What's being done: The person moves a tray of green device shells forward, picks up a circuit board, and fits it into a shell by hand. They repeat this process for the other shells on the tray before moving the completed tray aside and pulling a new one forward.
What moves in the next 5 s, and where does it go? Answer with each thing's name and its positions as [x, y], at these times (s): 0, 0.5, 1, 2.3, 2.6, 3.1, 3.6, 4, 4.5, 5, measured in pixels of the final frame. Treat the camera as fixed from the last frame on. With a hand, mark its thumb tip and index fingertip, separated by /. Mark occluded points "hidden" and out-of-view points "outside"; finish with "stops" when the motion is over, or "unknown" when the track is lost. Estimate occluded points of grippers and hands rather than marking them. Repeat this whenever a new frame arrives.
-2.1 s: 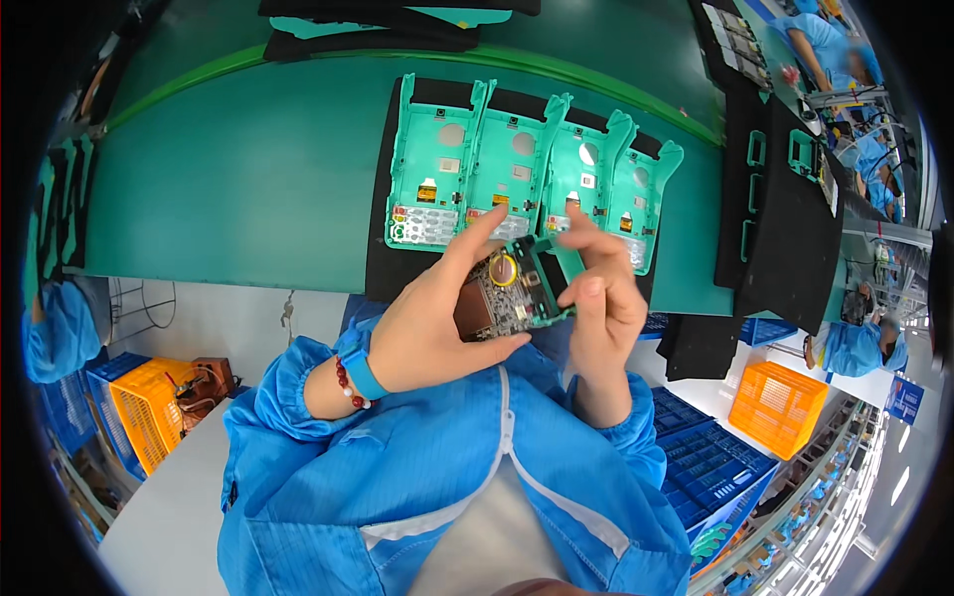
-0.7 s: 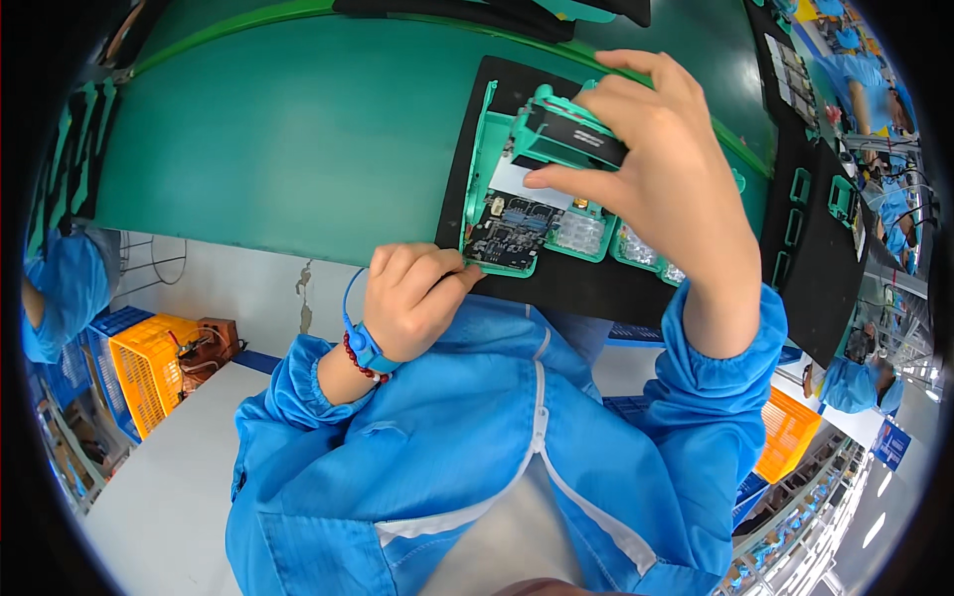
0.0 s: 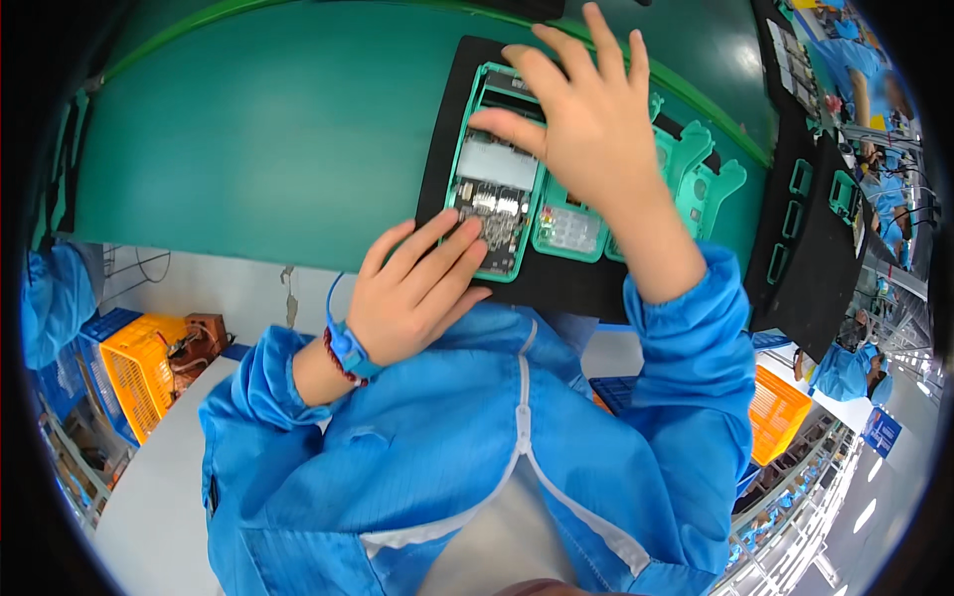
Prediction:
green device shell: [495, 171] [480, 209] [472, 241] [498, 143] stops
green device shell: [569, 221] [569, 221] [569, 221] [569, 221] [569, 221] [569, 221] [569, 221] [569, 221] [569, 221] [575, 187]
circuit board with green end piece: [496, 171] [475, 206] [496, 241] [498, 144] stops
circuit board with green end piece: [847, 203] [847, 203] [847, 203] [840, 187] [589, 265] [629, 290] [616, 316] [623, 338] [664, 322] [623, 198]
left hand: [462, 284]/[479, 240] [429, 319]/[453, 282] [344, 260]/[408, 250] [500, 304]/[522, 265] [561, 219]/[595, 227] [603, 298]/[613, 219] [595, 342]/[621, 236] [547, 338]/[613, 300] [591, 303]/[608, 270] [521, 283]/[542, 271]
right hand: [482, 118]/[517, 43] [609, 177]/[625, 112] [491, 316]/[578, 221] [837, 208]/[829, 207] [600, 283]/[607, 258] [617, 288]/[637, 262] [614, 319]/[627, 307] [603, 351]/[631, 311] [664, 346]/[701, 275] [631, 191]/[663, 137]

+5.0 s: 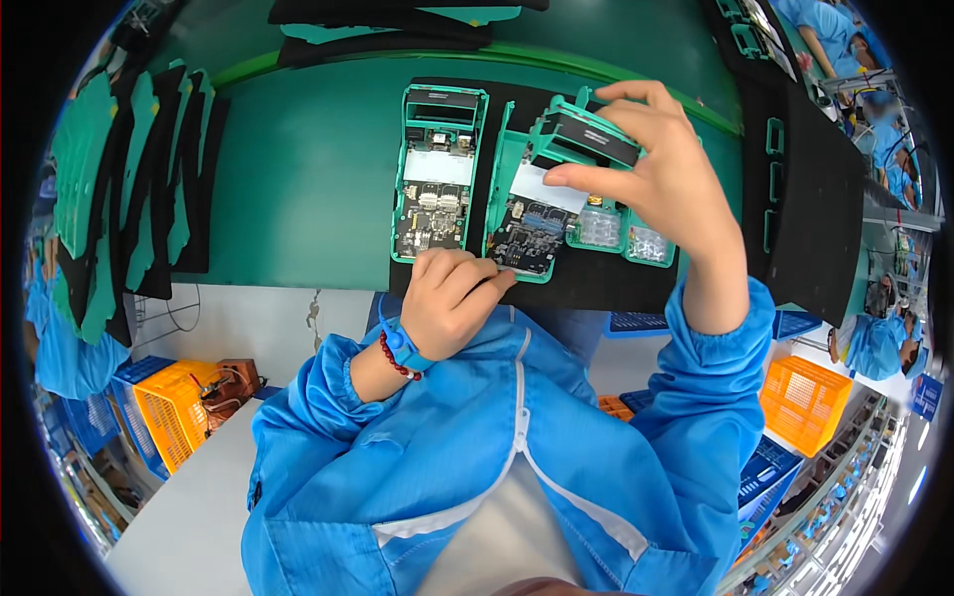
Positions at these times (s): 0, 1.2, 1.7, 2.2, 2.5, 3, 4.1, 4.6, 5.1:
green device shell: [519, 194] [500, 206] [481, 262] [528, 167] stops
circuit board with green end piece: [549, 191] hidden [517, 266] [527, 169] stops
stack of black foam trays with green shells: [134, 194] [134, 194] [134, 194] [134, 194] [134, 194] [178, 159] [154, 185] [121, 198] [130, 128]
left hand: [493, 293]/[508, 278] [374, 227]/[409, 192] [350, 265]/[396, 240] [511, 276]/[529, 244] [265, 292]/[264, 284] [114, 294]/[119, 281] [131, 303]/[142, 281] [136, 356]/[140, 324] [137, 268]/[146, 245]
right hand: [562, 184]/[588, 127] [568, 224]/[619, 139] [490, 317]/[566, 204] [540, 210]/[557, 172] [435, 244]/[429, 191] [240, 217]/[267, 202] [221, 160]/[248, 156] [181, 137]/[207, 145] [255, 4]/[248, 20]

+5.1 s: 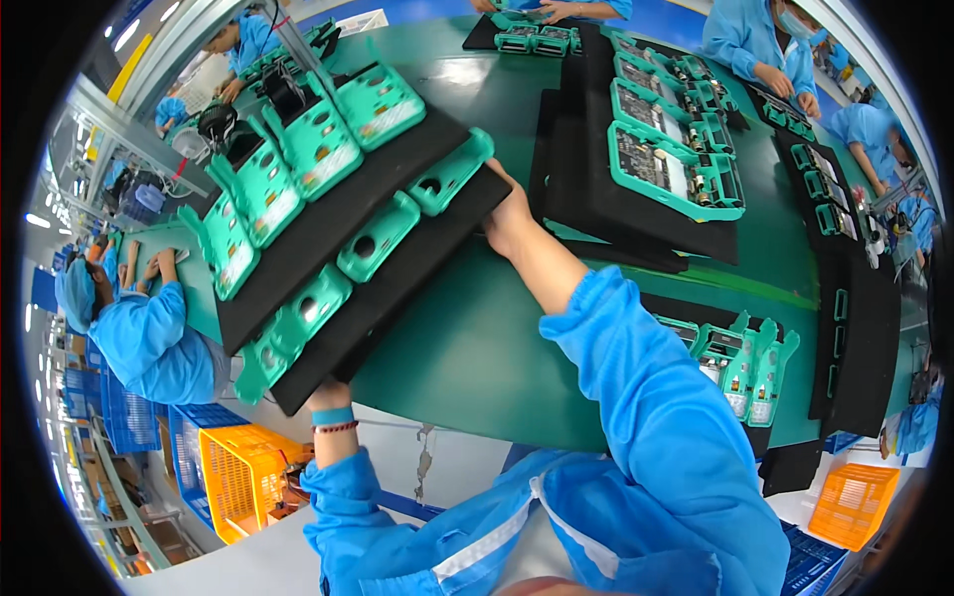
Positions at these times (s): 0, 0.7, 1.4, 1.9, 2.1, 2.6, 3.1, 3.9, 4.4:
circuit board with green end piece: hidden hidden hidden hidden hidden [837, 377] [837, 377] [801, 401] [687, 442]
stack of black foam trays with green shells: [343, 223] [381, 120] [403, 128] stops
black foam sheet: [872, 346] [872, 346] [872, 346] [875, 369] [864, 368] [868, 482] [794, 470] stops
left hand: [289, 349]/[299, 328] [379, 196]/[408, 210] [541, 317]/[539, 320] [623, 404]/[623, 401] [596, 374]/[594, 375] [556, 352]/[557, 349] [547, 354]/[548, 352] [692, 449]/[708, 414] [711, 490]/[715, 429]
right hand: [493, 150]/[472, 158] outside outside [834, 426]/[839, 429] [850, 435]/[838, 438] [829, 497]/[828, 493] [753, 454]/[749, 444] [819, 437]/[812, 441] [758, 476]/[775, 461]

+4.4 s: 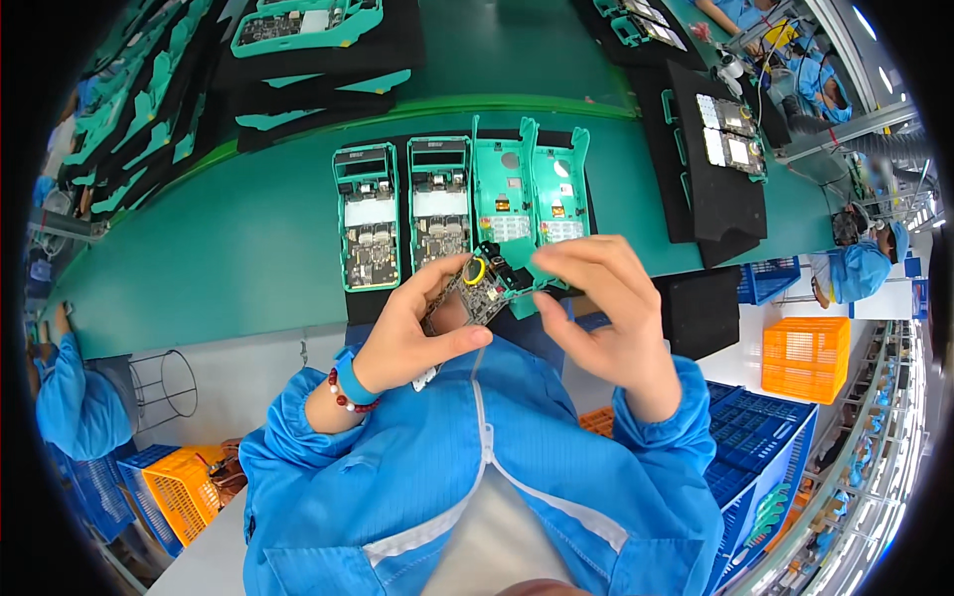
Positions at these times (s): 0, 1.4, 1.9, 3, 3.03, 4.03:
green device shell: [504, 186] [504, 186] [504, 186] [504, 186] [504, 186] [500, 212]
circuit board with green end piece: [480, 295] [497, 312] [516, 325] [517, 302] [517, 302] [554, 205]
left hand: [487, 336]/[471, 257] [509, 342]/[495, 259] [507, 331]/[504, 290] [505, 316]/[502, 295] [504, 316]/[501, 295] [478, 300]/[493, 280]
right hand: [548, 299]/[550, 265] [533, 291]/[542, 293] [535, 303]/[531, 262] [512, 305]/[537, 277] [513, 306]/[537, 277] [585, 201]/[595, 163]

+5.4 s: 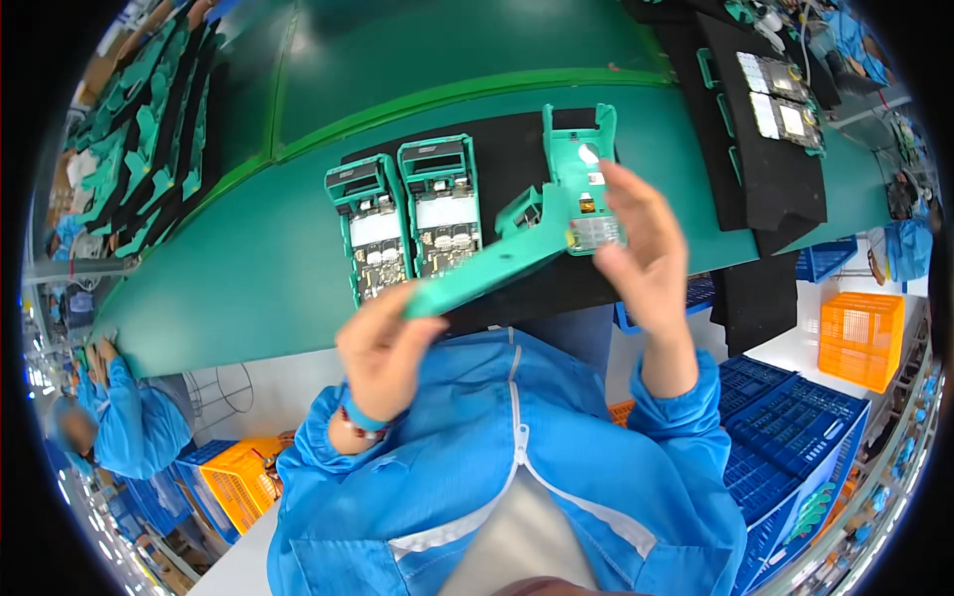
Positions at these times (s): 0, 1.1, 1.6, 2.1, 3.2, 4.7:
green device shell: [489, 261] [510, 197] stops
circuit board with green end piece: [507, 231] [508, 197] stops
circuit board with green end piece: [786, 121] [786, 121] [769, 117] [521, 262] [530, 308] [547, 317]
left hand: [434, 322]/[438, 285] [515, 291]/[527, 266] [513, 296]/[525, 264] [527, 290]/[507, 213] [537, 337]/[523, 251] [537, 338]/[533, 318]
right hand: [581, 254]/[606, 170] [652, 241]/[665, 201] [781, 130]/[769, 142] [529, 351]/[531, 317] [562, 282]/[570, 291] [546, 325]/[573, 293]

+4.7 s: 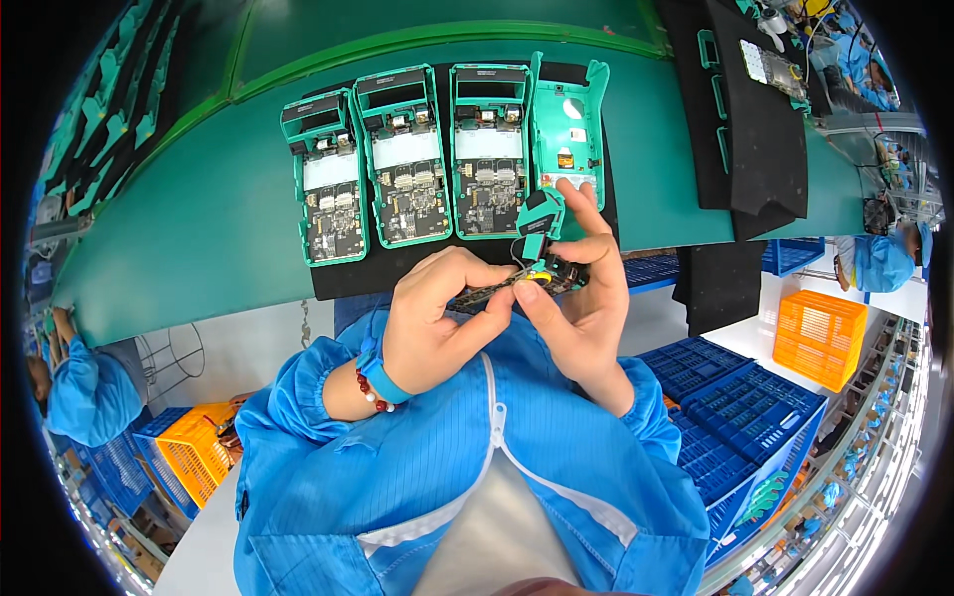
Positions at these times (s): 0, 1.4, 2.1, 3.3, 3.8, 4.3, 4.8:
green device shell: [568, 134] [568, 134] [574, 178] [510, 230] [522, 232] [583, 158] [555, 151]
circuit board with green end piece: [522, 277] [676, 222] [581, 185] hidden hidden [589, 157] [552, 147]
left hand: [505, 301]/[503, 278] [542, 248]/[570, 215] [517, 267]/[559, 241] [395, 247]/[444, 219] [373, 259]/[431, 227] [414, 290]/[402, 214] [311, 214]/[281, 176]
right hand: [517, 287]/[550, 254] [696, 227]/[734, 182] [524, 150]/[579, 105] [542, 266]/[597, 151] [562, 250]/[593, 156] [605, 177]/[623, 143] [574, 185]/[618, 141]

